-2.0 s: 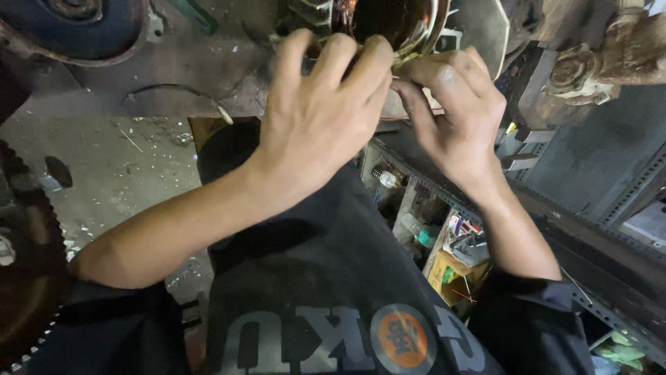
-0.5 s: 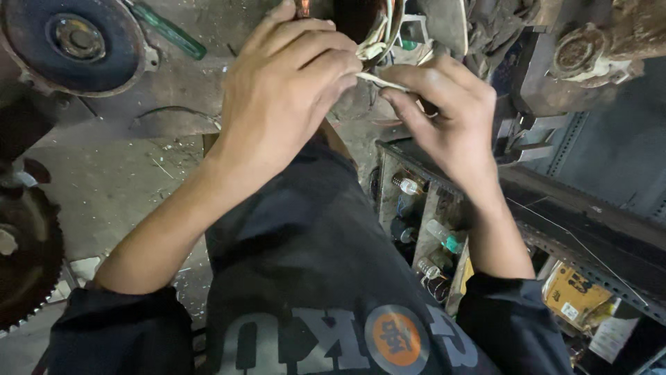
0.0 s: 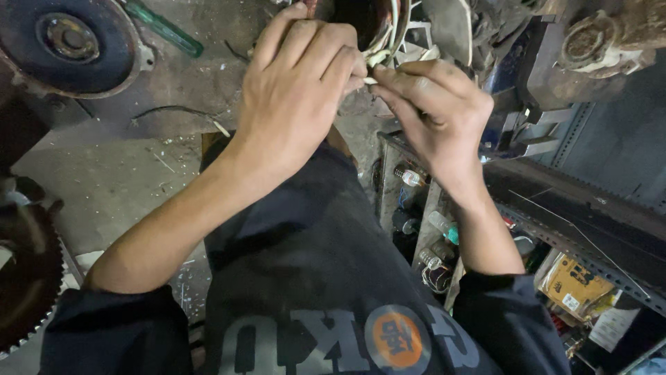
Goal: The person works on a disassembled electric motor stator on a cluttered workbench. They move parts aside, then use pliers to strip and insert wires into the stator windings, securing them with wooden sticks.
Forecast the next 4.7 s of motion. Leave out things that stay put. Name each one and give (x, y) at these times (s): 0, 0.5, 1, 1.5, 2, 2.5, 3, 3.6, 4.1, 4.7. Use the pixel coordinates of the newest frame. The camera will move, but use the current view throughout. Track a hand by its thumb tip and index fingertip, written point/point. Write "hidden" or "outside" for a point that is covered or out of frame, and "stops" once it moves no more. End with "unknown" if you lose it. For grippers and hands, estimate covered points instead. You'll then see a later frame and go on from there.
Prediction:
red lead wire with cream sleeve: (370, 81) (363, 79) (370, 75) (362, 62) (412, 64) (435, 79) (516, 52) (493, 189) (411, 137) (419, 117)
cream insulation sleeve: hidden hidden hidden hidden hidden hidden (425, 52) (425, 52) (425, 52) (447, 52)
left hand: (353, 77)/(345, 65) (349, 98)/(353, 64) (344, 85)/(349, 58) (345, 80)/(345, 56) (341, 88)/(354, 63) (334, 81)/(346, 55) (438, 182)/(489, 155) (542, 248)/(533, 214) (410, 176)/(412, 150) (312, 176)/(319, 154)
right hand: (376, 89)/(383, 69) (375, 87)/(381, 72) (378, 74)/(381, 62) (370, 74)/(372, 59) (401, 76)/(387, 55) (443, 104)/(449, 93) (510, 152)/(497, 154) (626, 57)/(640, 39) (488, 34)/(497, 22) (424, 78)/(407, 57)

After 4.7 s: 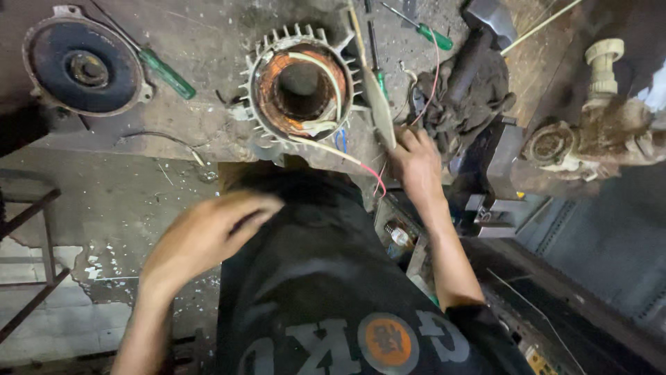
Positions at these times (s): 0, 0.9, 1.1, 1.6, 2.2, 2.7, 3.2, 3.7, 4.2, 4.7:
cream insulation sleeve: (409, 138) (436, 148) (441, 165) (380, 153) (365, 168) (375, 180) (388, 212) (380, 170) (374, 153) (363, 141)
dark-handled pliers: (417, 104) (417, 104) (417, 104) (414, 120) (438, 207) (404, 200) (383, 189) (387, 163) (403, 164) (403, 160)
left hand: (264, 222)/(274, 204) (417, 190)/(441, 155) (425, 168)/(438, 145) (370, 170)/(367, 161) (373, 170)/(369, 163) (387, 183)/(381, 178) (391, 193)/(399, 182) (388, 161)/(393, 154) (410, 149)/(410, 140) (404, 143)/(399, 139)
right hand: (394, 154)/(380, 135) (460, 175)/(473, 170) (459, 172)/(466, 159) (406, 145)/(424, 137) (422, 220)/(406, 205) (392, 216)/(379, 206) (367, 197)/(366, 197) (371, 170)/(363, 171) (385, 176)/(379, 176) (386, 171)/(377, 175)

